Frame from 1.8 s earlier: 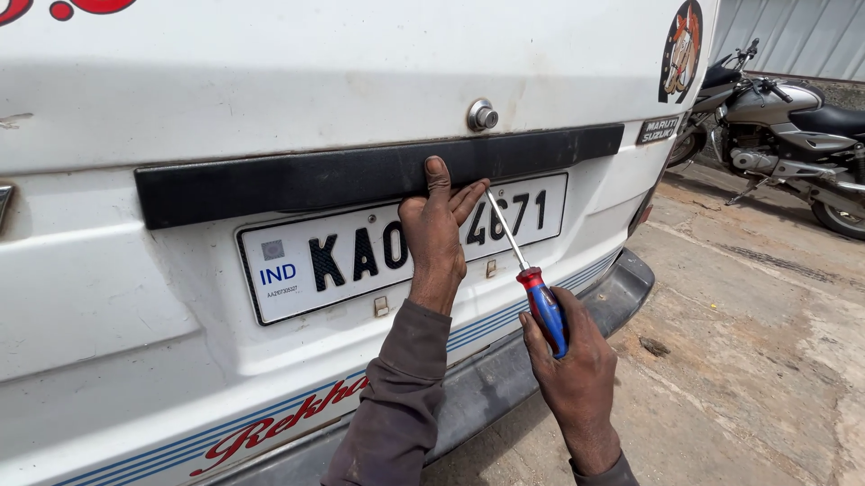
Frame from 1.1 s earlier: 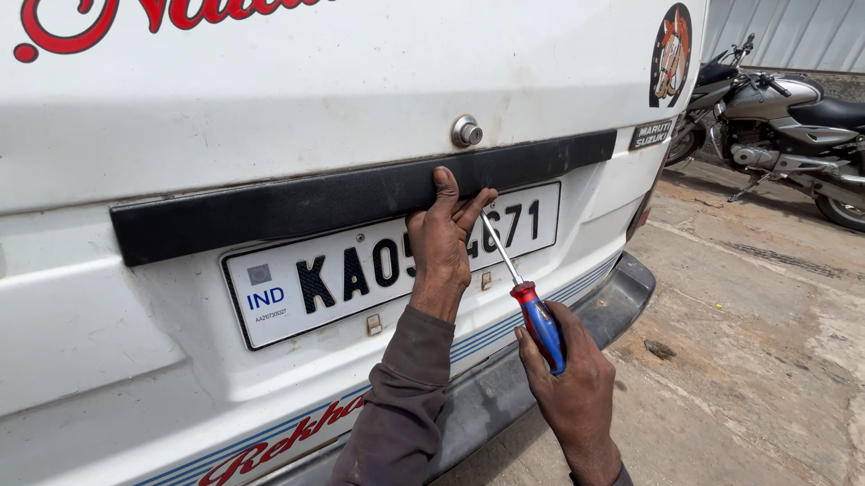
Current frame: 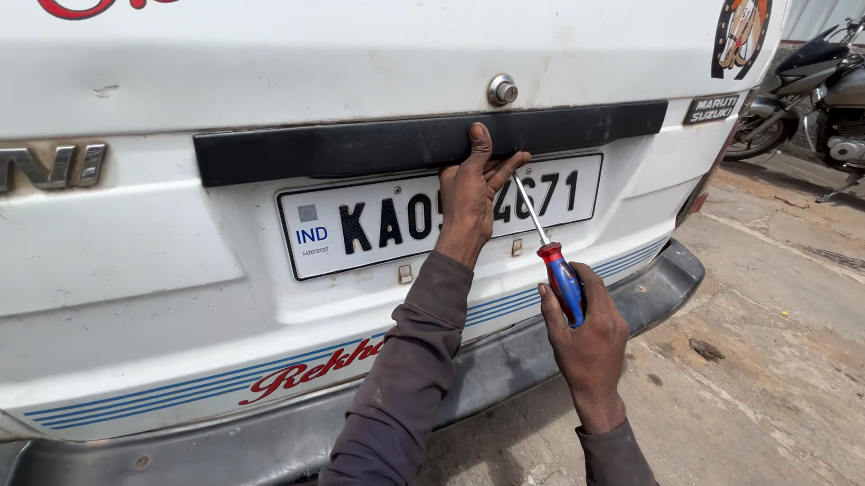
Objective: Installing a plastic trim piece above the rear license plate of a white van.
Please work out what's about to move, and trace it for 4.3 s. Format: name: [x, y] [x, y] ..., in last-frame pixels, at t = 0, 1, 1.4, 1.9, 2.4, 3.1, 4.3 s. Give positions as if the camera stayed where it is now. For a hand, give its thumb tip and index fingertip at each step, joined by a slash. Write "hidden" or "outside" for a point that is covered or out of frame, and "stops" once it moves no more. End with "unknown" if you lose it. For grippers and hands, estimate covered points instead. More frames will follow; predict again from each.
red and blue screwdriver: [547, 246] [587, 373] [572, 471] outside outside outside [404, 298]
small metal screw: hidden hidden hidden [407, 403] [412, 414] [381, 387] [161, 221]
left hand: [481, 132]/[505, 148] [470, 225]/[467, 218] [396, 397]/[398, 386] [403, 413]/[408, 400] [408, 422]/[416, 412] [379, 399]/[389, 389] [157, 256]/[201, 236]
right hand: [541, 287]/[568, 266] [576, 424]/[607, 404] outside outside outside outside [397, 376]/[437, 340]

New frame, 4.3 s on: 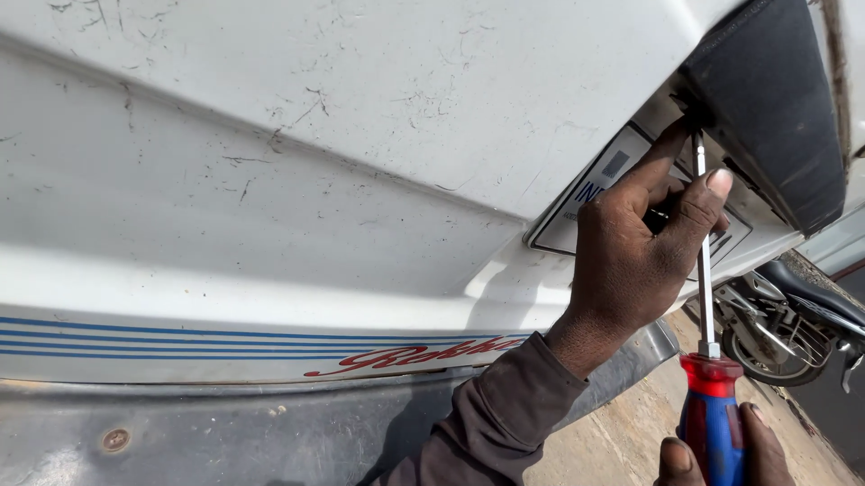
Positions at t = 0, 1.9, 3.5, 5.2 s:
red and blue screwdriver: [708, 346] [766, 352] [727, 348] [728, 350]
left hand: [718, 189]/[699, 180] [730, 201]/[719, 208] [738, 221]/[744, 233] [750, 262]/[755, 279]
right hand: [678, 430]/[746, 413] [764, 399]/outside unknown

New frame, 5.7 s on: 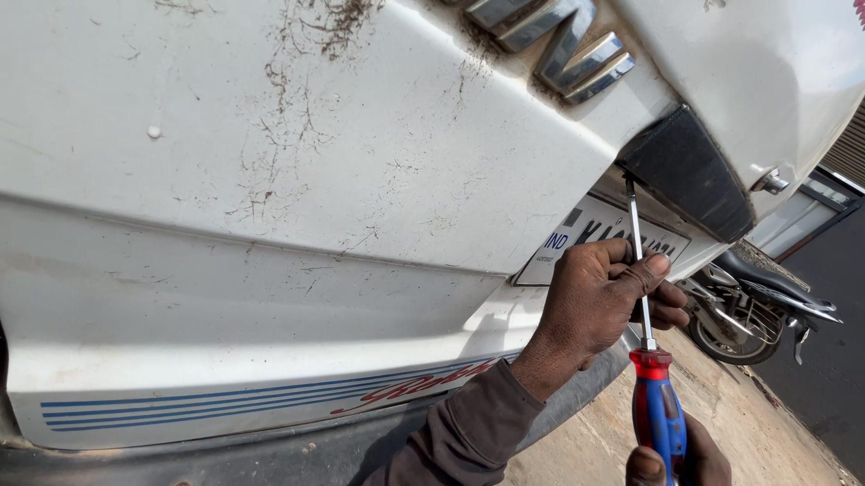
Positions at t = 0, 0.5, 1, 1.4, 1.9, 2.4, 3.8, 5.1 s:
red and blue screwdriver: [647, 340] [623, 330] [663, 350] [660, 361] [675, 343] [698, 354] [660, 332] [703, 365]
left hand: [661, 260]/[669, 272] [642, 241]/[648, 260] [700, 372]/[680, 316] outside/[684, 448] [756, 434]/[679, 412] [802, 407]/[746, 391] [810, 365]/[781, 348] [801, 343]/[767, 336]

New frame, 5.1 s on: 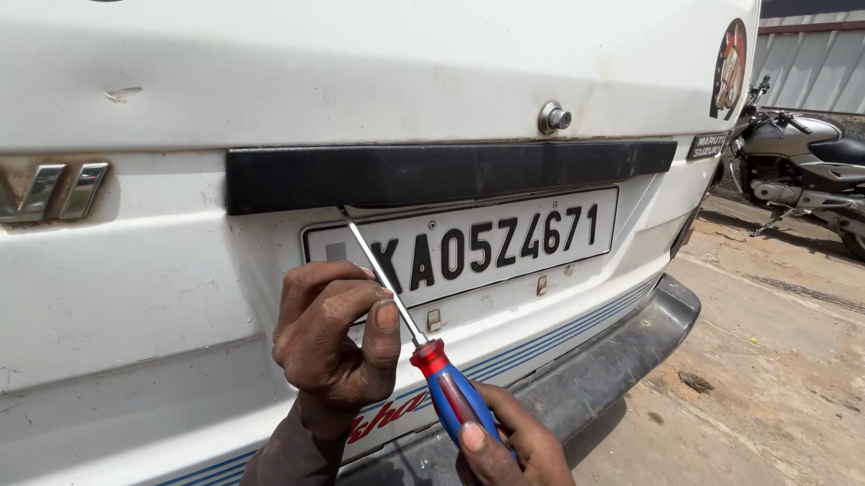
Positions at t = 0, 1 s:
red and blue screwdriver: [422, 343] [516, 455]
left hand: [390, 300]/[384, 302] [649, 356]/[633, 381]
right hand: [473, 417]/[467, 390] outside

